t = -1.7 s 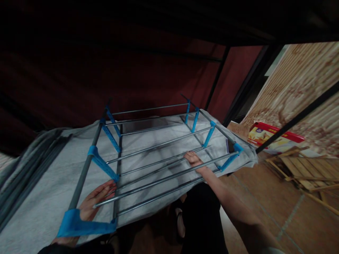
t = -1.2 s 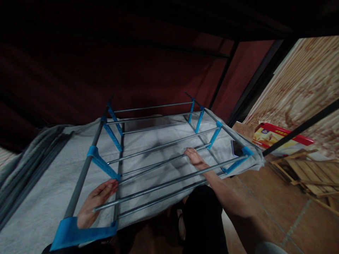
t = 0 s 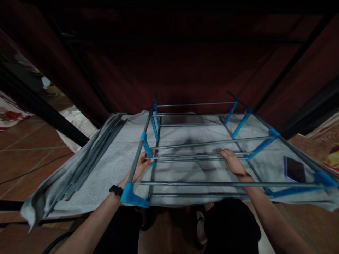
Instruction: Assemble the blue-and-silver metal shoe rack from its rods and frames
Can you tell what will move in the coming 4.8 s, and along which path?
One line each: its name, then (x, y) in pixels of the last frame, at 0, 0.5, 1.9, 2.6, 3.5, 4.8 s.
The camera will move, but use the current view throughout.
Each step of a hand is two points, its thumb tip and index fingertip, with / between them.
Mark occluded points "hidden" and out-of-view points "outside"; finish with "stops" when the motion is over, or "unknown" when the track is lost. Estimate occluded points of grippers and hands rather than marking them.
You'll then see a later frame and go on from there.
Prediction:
silver metal rod: (201, 156) (202, 160) (194, 156) (197, 154) (203, 153) (203, 154)
right hand: (226, 158)/(217, 155) (225, 161)/(216, 159) (197, 157)/(191, 155) (202, 157)/(194, 153) stops

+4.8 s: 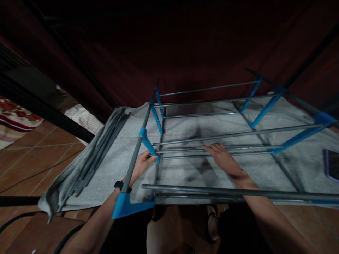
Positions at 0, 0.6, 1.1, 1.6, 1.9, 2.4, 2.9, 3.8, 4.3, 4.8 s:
silver metal rod: (215, 149) (216, 149) (216, 149) (216, 149) (216, 149) (210, 146) (207, 150) stops
blue-and-silver shoe rack frame: (216, 139) (216, 139) (217, 138) (217, 138) (217, 139) (210, 137) (206, 138) stops
right hand: (214, 154)/(203, 148) (213, 154)/(202, 147) (214, 153)/(202, 147) (213, 154)/(202, 148) (213, 153)/(202, 147) (201, 151)/(202, 149) stops

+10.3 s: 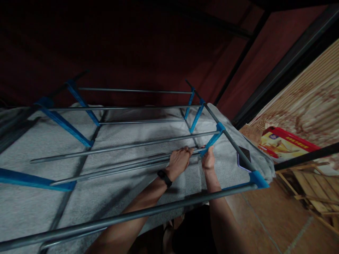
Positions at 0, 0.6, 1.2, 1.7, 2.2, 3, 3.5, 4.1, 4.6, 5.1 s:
silver metal rod: (140, 165) (145, 164) (148, 165) (148, 165) (148, 165) (149, 164) (151, 164) stops
blue-and-silver shoe rack frame: (143, 145) (146, 146) (153, 144) (153, 144) (153, 144) (157, 147) stops
left hand: (191, 154)/(192, 154) (191, 158)/(195, 150) outside outside unknown
right hand: (213, 147)/(203, 148) (213, 148)/(204, 147) (204, 158)/(209, 153) (155, 203)/(151, 197) (115, 186)/(109, 178) (114, 181)/(112, 181) (111, 182)/(110, 180) (113, 182)/(110, 180) (113, 182)/(110, 181) (115, 181)/(112, 182)

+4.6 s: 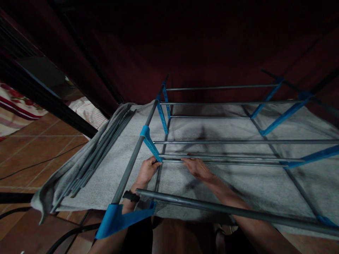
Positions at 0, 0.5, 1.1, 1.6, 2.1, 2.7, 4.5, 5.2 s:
blue-and-silver shoe rack frame: (225, 143) (224, 142) (225, 143) (225, 143) (225, 143) (225, 143) (213, 143) (212, 142)
right hand: (185, 164)/(181, 162) (186, 164)/(182, 163) (186, 164)/(181, 162) (185, 164)/(181, 161) (187, 164)/(182, 160) (185, 165)/(182, 161) (187, 163)/(184, 162) (214, 175)/(211, 175)

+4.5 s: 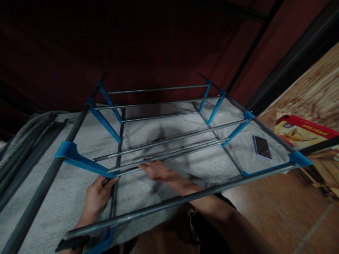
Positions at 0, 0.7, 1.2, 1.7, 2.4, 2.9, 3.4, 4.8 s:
silver metal rod: (174, 154) (173, 154) (173, 154) (173, 154) (173, 154) (173, 154) (173, 154) (165, 157)
blue-and-silver shoe rack frame: (171, 142) (169, 141) (169, 139) (169, 138) (168, 139) (177, 136) (166, 138) (164, 141)
left hand: (119, 178)/(115, 178) (119, 177)/(117, 177) (119, 177)/(118, 175) (118, 177)/(116, 176) (118, 180)/(114, 176) outside (198, 195)/(204, 186) (216, 148)/(219, 147)
right hand: (147, 169)/(143, 170) (173, 172)/(171, 173) (223, 150)/(227, 152) (226, 150)/(224, 149) (225, 151)/(225, 149) (225, 152)/(223, 153) (223, 149)/(222, 148) (225, 146)/(220, 147)

